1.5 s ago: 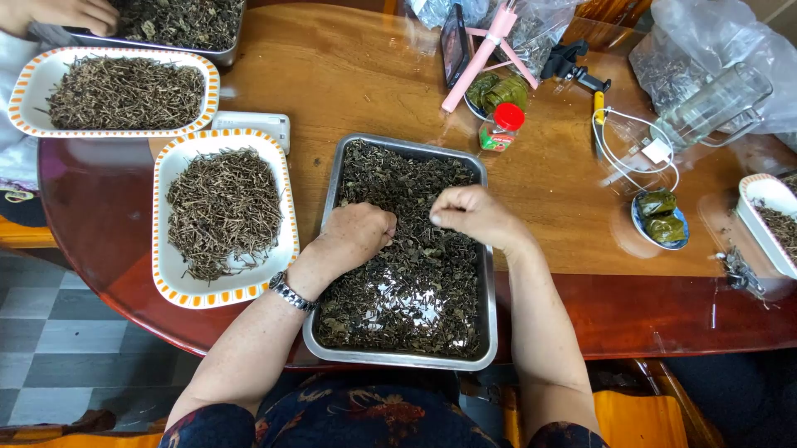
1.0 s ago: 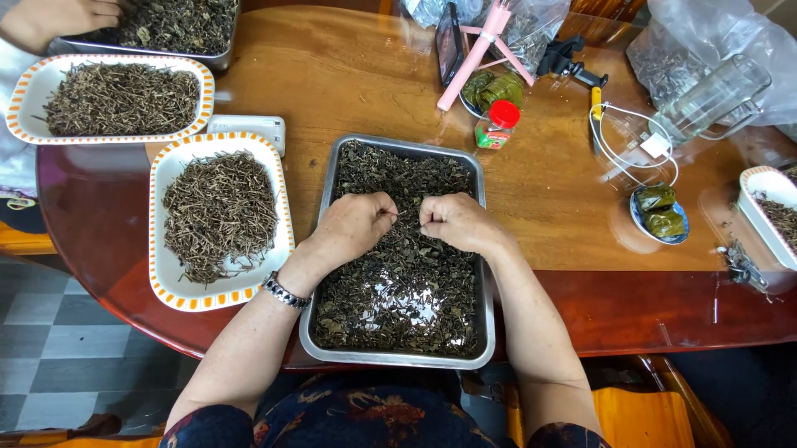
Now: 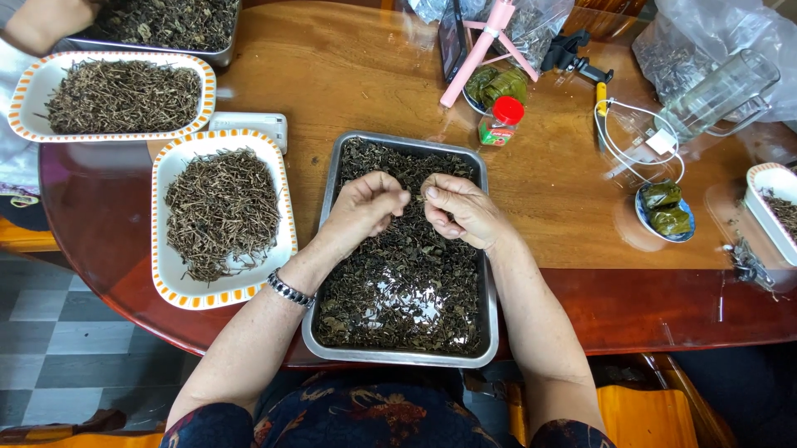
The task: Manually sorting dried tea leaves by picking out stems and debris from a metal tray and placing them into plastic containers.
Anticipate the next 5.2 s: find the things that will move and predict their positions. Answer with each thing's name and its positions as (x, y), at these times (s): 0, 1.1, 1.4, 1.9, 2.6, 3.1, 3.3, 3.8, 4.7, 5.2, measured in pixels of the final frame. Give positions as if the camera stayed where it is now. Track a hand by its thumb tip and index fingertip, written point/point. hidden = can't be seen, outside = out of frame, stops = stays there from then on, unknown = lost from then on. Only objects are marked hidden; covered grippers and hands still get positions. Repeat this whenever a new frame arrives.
small bunch of dried tea stems: (421, 197) (413, 202) (411, 203) (417, 190) (429, 193) (430, 199) (445, 209) (444, 208) (450, 177) (453, 159)
left hand: (402, 195)/(402, 196) (381, 167)/(377, 168) (392, 175)/(387, 175) (418, 194)/(416, 184) (402, 178)/(400, 188) (401, 181)/(400, 190) (400, 180)/(400, 189) (398, 180)/(398, 189) (388, 169)/(389, 180) (410, 192)/(409, 198)
right hand: (427, 187)/(423, 198) (392, 233)/(387, 221) (412, 206)/(406, 201) (423, 194)/(416, 197) (429, 179)/(428, 199) (423, 189)/(423, 199) (427, 187)/(421, 195) (437, 180)/(426, 196) (427, 184)/(428, 192) (446, 123)/(432, 132)

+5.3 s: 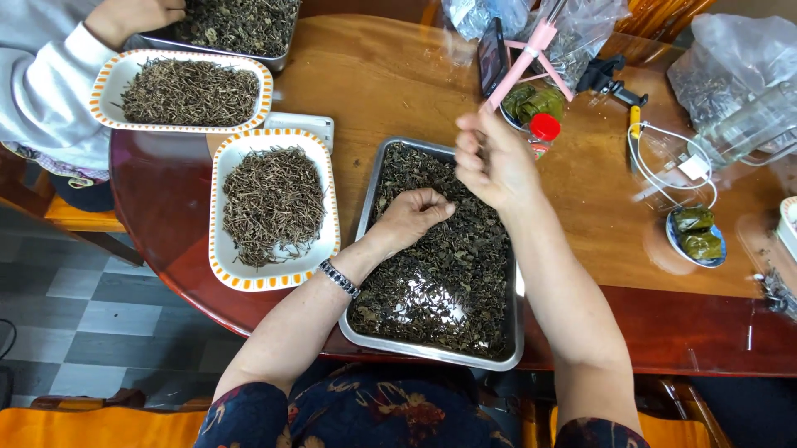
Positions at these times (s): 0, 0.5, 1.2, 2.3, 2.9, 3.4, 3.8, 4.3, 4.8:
left hand: (454, 206)/(452, 211) (453, 213)/(454, 206) (398, 195)/(392, 193) (393, 221)/(392, 204) (430, 209)/(431, 201) (449, 240)/(448, 231) (447, 234)/(446, 232) (452, 210)/(449, 212) (446, 217)/(446, 213)
right hand: (487, 105)/(461, 121) (295, 117)/(268, 137) (545, 163)/(511, 176) (563, 177)/(544, 187) (523, 200)/(499, 205) (505, 207)/(497, 208) (506, 206)/(499, 207) (474, 232)/(471, 230) (483, 226)/(478, 226)

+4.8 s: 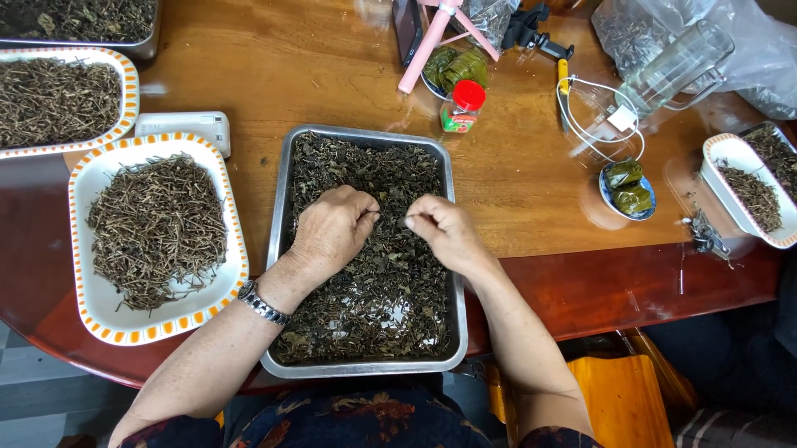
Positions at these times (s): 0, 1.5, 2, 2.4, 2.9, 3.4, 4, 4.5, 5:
clump of dried tea leaves: hidden hidden hidden (375, 268) (374, 251) (391, 229) (373, 232) (372, 206) (369, 214)
left hand: (371, 216)/(371, 211) (378, 255)/(409, 250) (375, 248)/(390, 245) (324, 309)/(324, 228) (343, 272)/(356, 237) (376, 253)/(383, 202) (362, 247)/(373, 216) (348, 211)/(365, 190) (346, 215)/(360, 206)
right hand: (412, 220)/(406, 221) (436, 206)/(427, 202) (441, 215)/(436, 210) (430, 298)/(441, 254) (389, 267)/(393, 244) (401, 247)/(409, 226) (381, 242)/(381, 231) (389, 198)/(389, 200) (377, 240)/(383, 234)

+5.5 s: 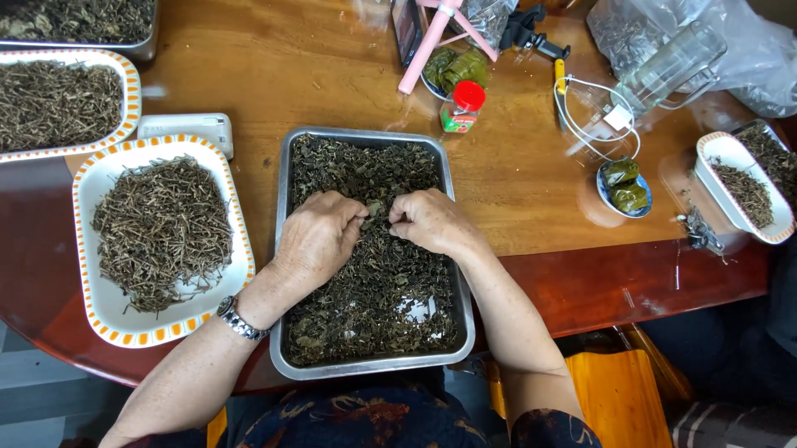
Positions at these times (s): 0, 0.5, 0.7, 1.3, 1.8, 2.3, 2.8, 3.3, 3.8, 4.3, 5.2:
left hand: (357, 221)/(363, 214) (357, 247)/(359, 241) (357, 248)/(356, 245) (366, 262)/(366, 267) (346, 221)/(350, 215) (352, 224)/(353, 212) (357, 226)/(359, 221) (375, 212)/(369, 213) (351, 198)/(362, 196) (352, 202)/(354, 198) (332, 198)/(337, 194)
right hand: (393, 229)/(392, 224) (394, 222)/(399, 219) (393, 205)/(403, 209) (393, 199)/(385, 195) (371, 215)/(364, 213) (405, 203)/(395, 197) (387, 216)/(375, 218) (405, 190)/(406, 197) (406, 206)/(404, 204) (383, 210)/(379, 210) (400, 218)/(397, 215)

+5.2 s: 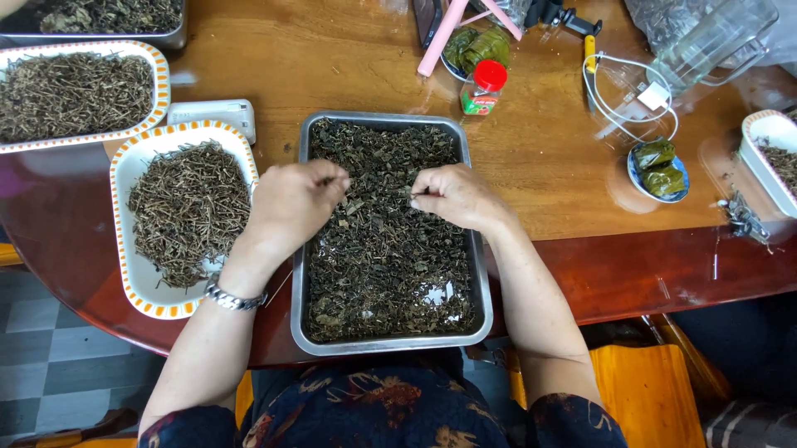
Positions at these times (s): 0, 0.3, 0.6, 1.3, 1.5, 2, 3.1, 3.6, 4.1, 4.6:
left hand: (346, 181)/(352, 177) (350, 192)/(341, 196) (352, 193)/(353, 199) (366, 186)/(375, 188) (372, 185)/(383, 193) (382, 200)/(392, 215) (394, 203)/(393, 211) (373, 164)/(366, 171) (367, 164)/(366, 158) (374, 169)/(378, 158)
right hand: (414, 200)/(411, 198) (432, 199)/(430, 193) (437, 203)/(435, 196) (414, 183)/(410, 185) (419, 168)/(417, 172) (387, 189)/(385, 193) (411, 209)/(411, 219) (414, 208)/(439, 171) (404, 220)/(404, 213) (413, 188)/(414, 163)

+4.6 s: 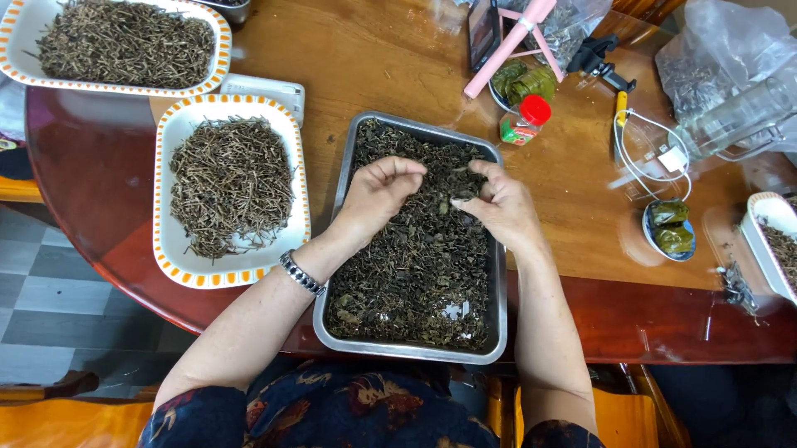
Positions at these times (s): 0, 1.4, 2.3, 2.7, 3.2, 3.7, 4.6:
small bunch of dried tea stems: hidden hidden hidden hidden (446, 191) (467, 206) (477, 204)
left hand: (419, 177)/(425, 167) (402, 218)/(402, 219) (399, 203)/(402, 203) (401, 205)/(404, 202) (405, 202)/(408, 200) (400, 197)/(405, 196) (429, 202)/(433, 203)
right hand: (449, 202)/(454, 179) (447, 192)/(441, 196) (426, 208)/(416, 201) (431, 205)/(426, 202) (448, 188)/(445, 197) (462, 186)/(459, 184) (478, 171)/(466, 194)

